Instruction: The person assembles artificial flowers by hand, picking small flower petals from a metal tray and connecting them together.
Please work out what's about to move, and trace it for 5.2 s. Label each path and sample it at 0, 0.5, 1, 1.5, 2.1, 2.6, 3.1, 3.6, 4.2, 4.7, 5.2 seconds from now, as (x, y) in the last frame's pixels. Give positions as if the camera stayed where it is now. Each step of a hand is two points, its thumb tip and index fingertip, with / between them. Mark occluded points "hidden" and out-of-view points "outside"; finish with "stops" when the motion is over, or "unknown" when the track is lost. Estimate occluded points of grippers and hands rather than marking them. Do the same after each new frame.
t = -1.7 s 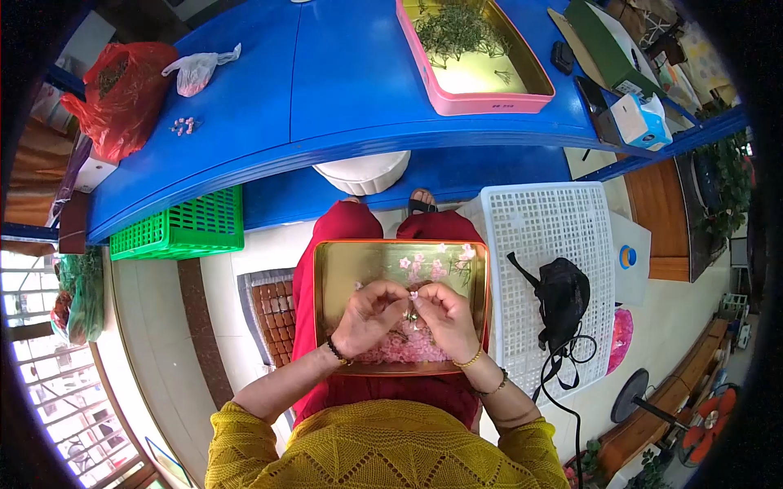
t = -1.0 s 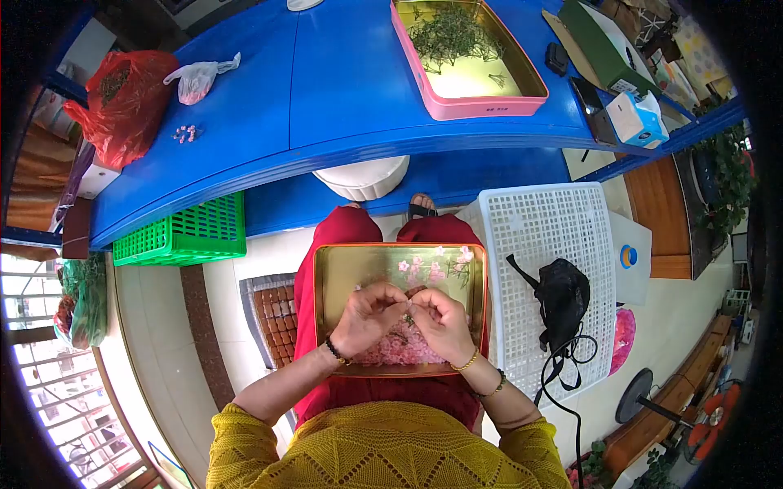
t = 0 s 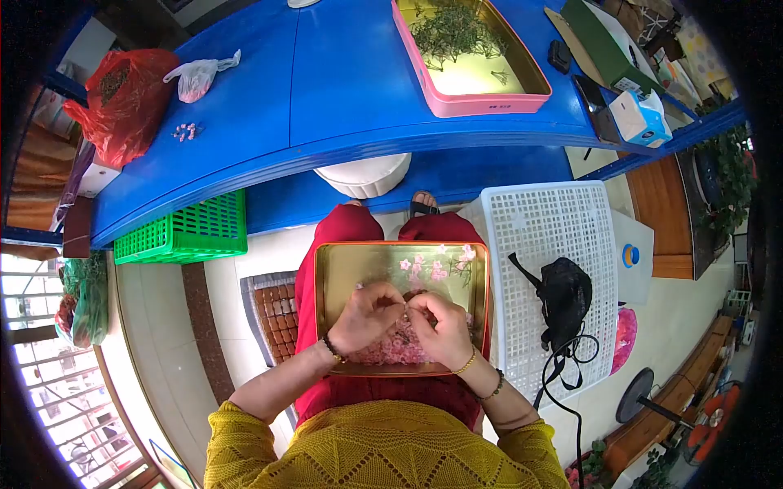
artificial flower sprig with pink blossoms: (405, 317) (404, 319) (405, 322) (402, 321) (402, 323) (401, 322) (404, 319) (403, 319) (401, 324) (408, 333) (400, 347)
left hand: (403, 309)/(403, 306) (402, 310)/(400, 312) (403, 314)/(402, 315) (399, 312)/(399, 314) (399, 315)/(400, 313) (398, 314)/(397, 313) (401, 317)/(397, 309) (398, 313)/(398, 311) (395, 311)/(399, 313) (402, 329)/(402, 324) (394, 342)/(394, 338)
right hand: (412, 310)/(413, 306) (409, 313)/(411, 308) (412, 317)/(414, 306) (407, 316)/(410, 310) (405, 319)/(407, 313) (404, 317)/(405, 311) (411, 313)/(413, 308) (409, 314)/(412, 310) (405, 319)/(407, 314) (411, 326)/(412, 323) (408, 343)/(404, 339)

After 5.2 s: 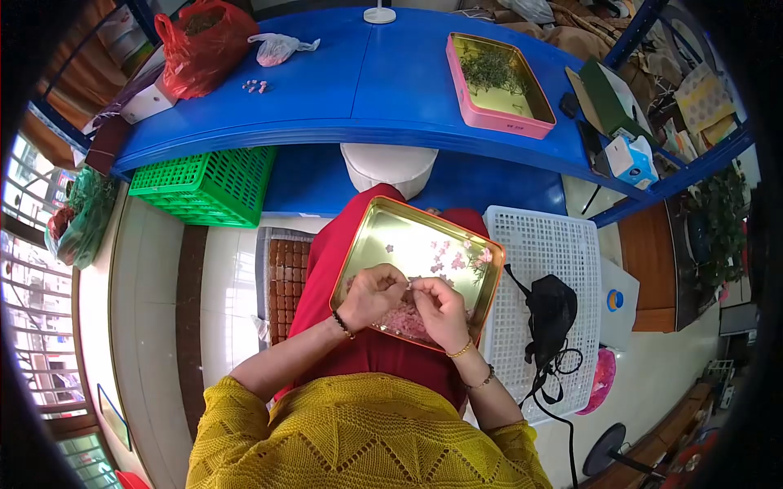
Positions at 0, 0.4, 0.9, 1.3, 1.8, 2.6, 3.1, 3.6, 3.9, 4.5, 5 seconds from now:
artificial flower sprig with pink blossoms: (409, 295) (406, 303) (390, 304) (394, 305) (396, 305) (397, 304) (400, 305) (401, 303) (407, 303) (412, 308) (408, 302)
left hand: (406, 286)/(405, 285) (403, 299)/(402, 294) (383, 296)/(385, 295) (387, 299)/(388, 299) (390, 295)/(389, 292) (389, 293)/(391, 301) (393, 300)/(397, 298) (390, 295)/(394, 291) (400, 298)/(401, 294) (410, 297)/(407, 295) (395, 291)/(394, 285)
right hand: (416, 293)/(414, 288) (411, 298)/(409, 295) (394, 300)/(393, 296) (397, 303)/(396, 297) (400, 303)/(399, 299) (401, 305)/(401, 294) (402, 305)/(404, 297) (406, 299)/(404, 299) (406, 304)/(405, 303) (414, 306)/(415, 304) (418, 302)/(419, 302)

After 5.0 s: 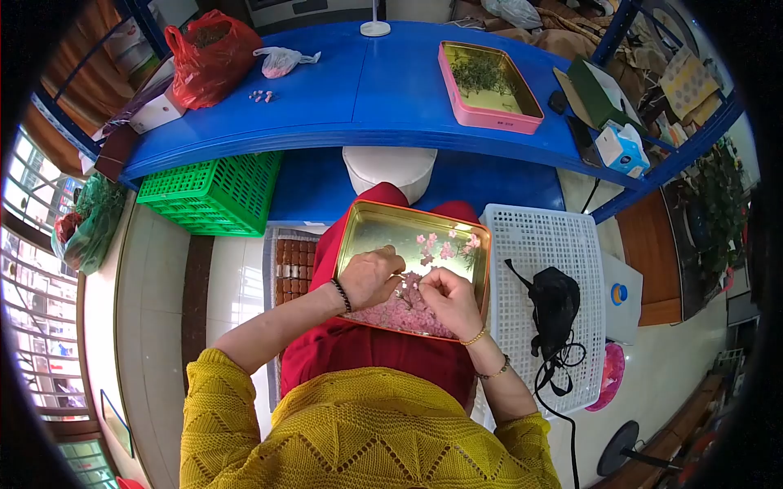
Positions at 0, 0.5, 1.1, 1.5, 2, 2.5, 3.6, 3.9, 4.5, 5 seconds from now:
artificial flower sprig with pink blossoms: (411, 287) (413, 288) (414, 287) (411, 285) (417, 287) (419, 288) (433, 290) stops
left hand: (398, 278)/(397, 272) (398, 283)/(397, 278) (409, 274)/(406, 272) (402, 270)/(401, 265) (391, 267)/(394, 261) (399, 271)/(401, 267) (426, 261)/(423, 257) (424, 261)/(423, 259) (428, 276)/(429, 271) (426, 282)/(433, 267)
right hand: (421, 287)/(422, 287) (424, 289)/(424, 292) (421, 286)/(423, 287) (420, 288)/(422, 288) (431, 283)/(433, 284) (428, 286)/(430, 285) (442, 281)/(442, 282) (441, 282)/(444, 283) (437, 285)/(442, 284) (435, 287)/(439, 285)

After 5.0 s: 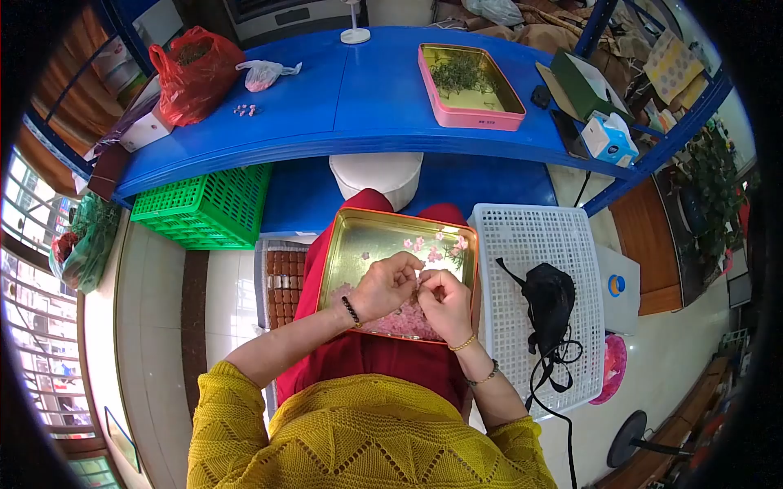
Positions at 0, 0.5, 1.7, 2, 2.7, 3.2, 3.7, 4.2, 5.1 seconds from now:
small pink flower petal: (417, 273) (418, 276) (419, 282) (418, 283) (418, 284) (415, 283) (412, 283) stops
left hand: (412, 286)/(419, 271) (412, 285)/(418, 273) (414, 285)/(412, 284) (413, 285)/(410, 285) (411, 287)/(410, 285) (410, 289)/(408, 284) stops

